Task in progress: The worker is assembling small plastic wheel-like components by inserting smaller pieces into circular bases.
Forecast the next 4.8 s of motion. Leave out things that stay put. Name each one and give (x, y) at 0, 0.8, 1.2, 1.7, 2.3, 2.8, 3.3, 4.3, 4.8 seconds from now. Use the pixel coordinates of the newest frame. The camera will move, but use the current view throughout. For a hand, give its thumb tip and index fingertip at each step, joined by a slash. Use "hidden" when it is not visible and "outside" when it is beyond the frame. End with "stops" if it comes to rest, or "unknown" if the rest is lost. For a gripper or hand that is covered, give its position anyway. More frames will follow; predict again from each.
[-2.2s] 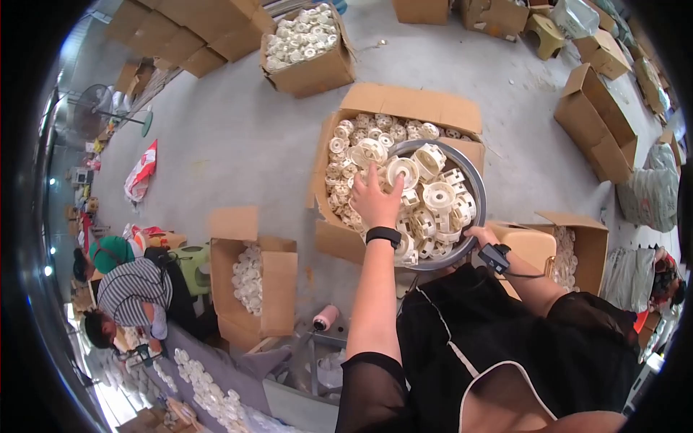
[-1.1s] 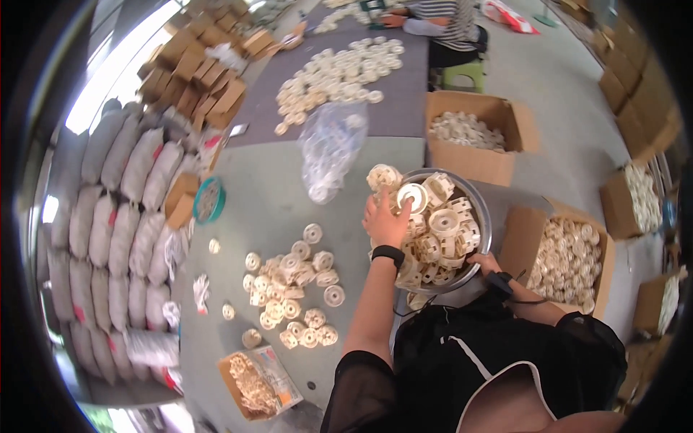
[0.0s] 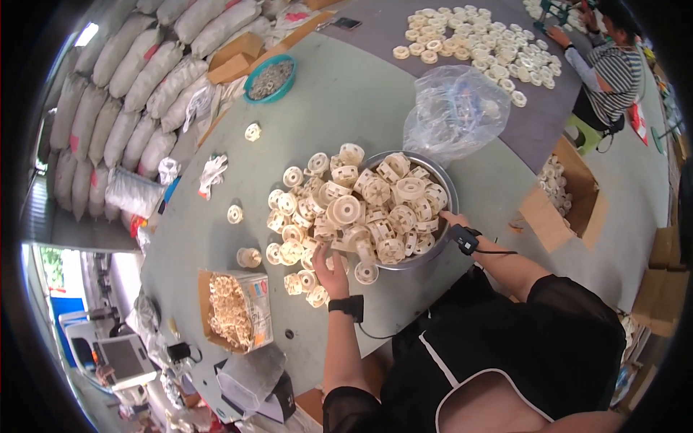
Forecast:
cream plastic wheel: (293, 284) (295, 291) (313, 317) (293, 333) (317, 361) (326, 357) (331, 370) (321, 362) (331, 361)
left hand: (336, 254)/(326, 247) (305, 292)/(290, 284) (323, 320)/(308, 307) (290, 335)/(288, 330) (323, 362)/(313, 353) (334, 363)/(329, 361) (334, 372)/(327, 364) (327, 366)/(326, 364) (329, 369)/(323, 366)
right hand: (442, 210)/(443, 221) (432, 270)/(429, 281) (323, 306)/(325, 301) (312, 329)/(306, 316) (331, 355)/(323, 343) (342, 351)/(335, 339) (344, 367)/(337, 354) (325, 357)/(323, 349) (337, 354)/(339, 344)

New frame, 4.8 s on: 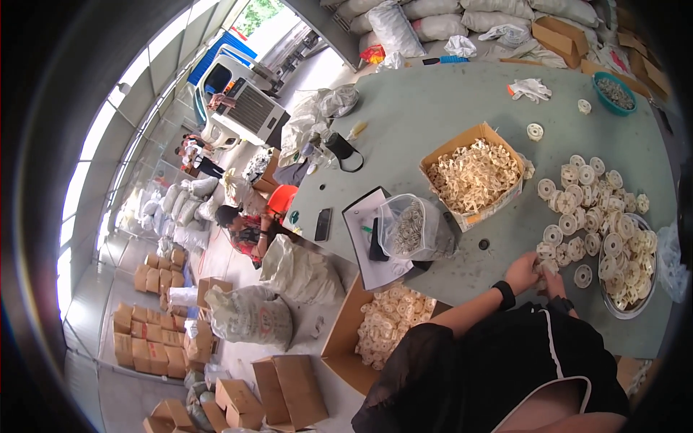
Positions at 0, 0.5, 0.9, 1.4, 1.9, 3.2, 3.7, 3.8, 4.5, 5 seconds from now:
cream plastic wheel: (545, 267) (545, 275) (548, 252) (548, 234) (546, 237) (546, 262) (557, 260) (563, 261) (563, 261) hidden
cream plastic wheel: hidden hidden hidden hidden hidden (542, 231) (544, 228) (551, 228) (546, 254) (549, 256)
left hand: (537, 271)/(535, 265) (539, 273)/(543, 261) (551, 254)/(554, 238) (556, 231)/(557, 224) (552, 241)/(556, 237) (530, 206)/(532, 200) (545, 229)/(545, 218) (551, 229)/(552, 217) (541, 255)/(543, 241) (502, 218)/(501, 213)
right hand: (540, 270)/(539, 267) (554, 259)/(537, 259) (559, 242)/(547, 239) (571, 224)/(562, 220) (570, 221)/(564, 216) (562, 246)/(556, 250) (574, 248)/(575, 249) (563, 239)/(562, 239) (546, 263)/(548, 258) (554, 258)/(553, 259)

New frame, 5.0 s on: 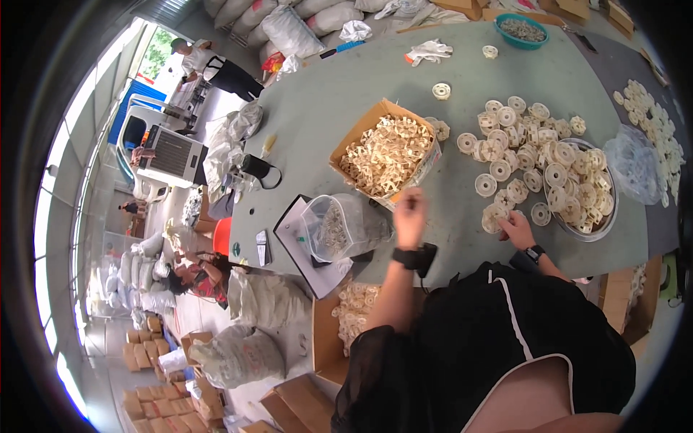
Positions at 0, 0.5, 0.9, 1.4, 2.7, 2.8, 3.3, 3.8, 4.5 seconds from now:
cream plastic wheel: (495, 218) (494, 222) (492, 221) (488, 218) (499, 237) (499, 238) (504, 242) stops
left hand: (426, 200)/(423, 195) (331, 230)/(325, 224) (470, 291)/(332, 143) (522, 322)/(497, 144) (489, 237)/(487, 229) (490, 238)/(488, 230) (492, 238)/(486, 227) (499, 247)/(496, 239) (492, 246)/(492, 236)
right hand: (500, 220)/(499, 220) (496, 227)/(494, 226) (490, 223)/(490, 223) (548, 239)/(573, 206) (496, 231)/(491, 221) (495, 233)/(490, 222) (506, 230)/(489, 241) (508, 229)/(493, 231) (500, 237)/(489, 234)

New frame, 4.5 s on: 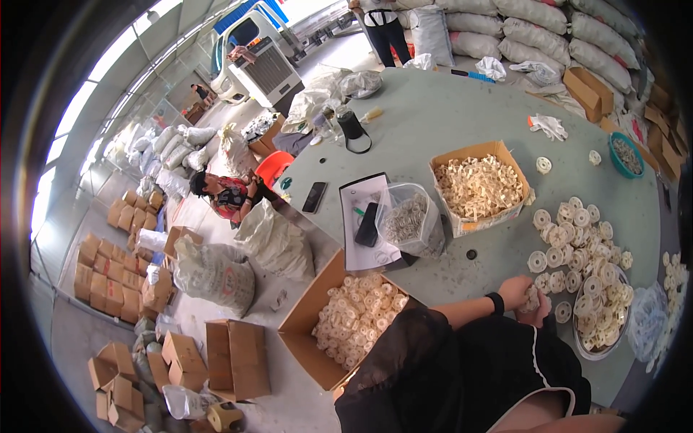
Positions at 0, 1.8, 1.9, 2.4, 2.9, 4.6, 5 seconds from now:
left hand: (524, 295)/(527, 288) (535, 285)/(534, 285) (533, 289)/(533, 289) (527, 286)/(528, 285) (519, 285)/(518, 284) (533, 176)/(538, 160) (541, 191)/(529, 177)
right hand: (534, 291)/(525, 285) (551, 283)/(539, 281) (553, 283)/(538, 280) (551, 286)/(536, 280) (545, 297)/(531, 293) (556, 256)/(550, 254) (562, 291)/(556, 289)

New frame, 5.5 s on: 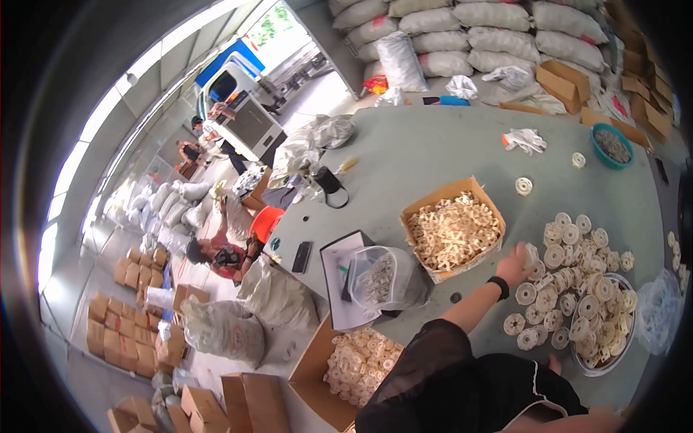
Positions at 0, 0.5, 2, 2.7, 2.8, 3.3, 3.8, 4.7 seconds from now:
cream plastic wheel: (531, 258) (516, 351) (504, 343) stops
cream plastic spoked insert: hidden hidden hidden hidden hidden hidden (498, 328) (483, 334)
left hand: (529, 271)/(521, 244) (511, 355)/(514, 335) (499, 347)/(499, 337) (502, 347)/(508, 339) (502, 345)/(508, 339) (498, 338)/(508, 333) (495, 328)/(493, 323) (481, 334)/(479, 332)
right hand: (542, 351)/(538, 350) (522, 346)/(527, 335) (519, 328)/(504, 332) (513, 340)/(514, 330) (521, 331)/(514, 329) (528, 326)/(516, 328) (525, 328)/(508, 331) (522, 327)/(504, 335)

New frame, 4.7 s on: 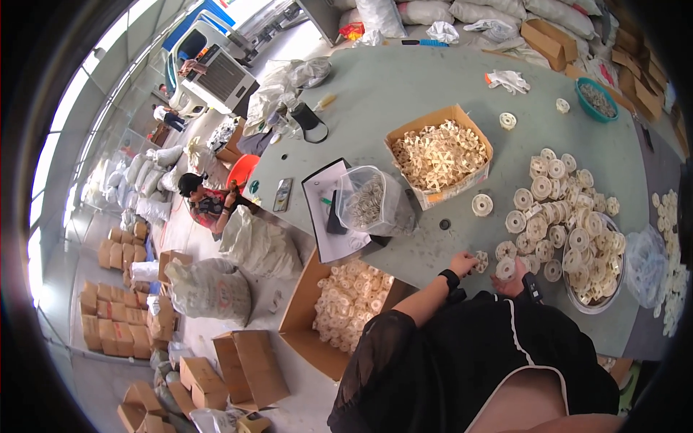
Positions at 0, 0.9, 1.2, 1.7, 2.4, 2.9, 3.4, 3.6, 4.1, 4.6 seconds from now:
cream plastic wheel: (506, 268) (505, 260) (511, 242) (509, 233) hidden hidden hidden hidden hidden hidden
cream plastic wheel: (482, 205) (482, 205) (482, 205) (484, 184) (512, 251) (507, 267) (512, 272) (510, 279) (516, 267) (513, 272)
cream plastic spoked insert: (480, 261) (474, 178) hidden hidden hidden hidden hidden hidden hidden hidden
left hand: (478, 261)/(475, 260) (462, 176)/(463, 177) (450, 145)/(448, 138) (489, 194)/(487, 186) (509, 245)/(505, 236) (507, 271)/(505, 264) (509, 272)/(501, 265) (508, 275)/(507, 263) (509, 257)/(512, 256) (502, 254)/(507, 250)
right hand: (519, 255)/(501, 263) (510, 257)/(502, 260) (511, 242)/(506, 241) (526, 243)/(519, 242) (519, 247)/(517, 245) (518, 260)/(511, 253) (523, 257)/(511, 258) (521, 261)/(501, 263) (522, 249)/(517, 245) (517, 254)/(518, 245)

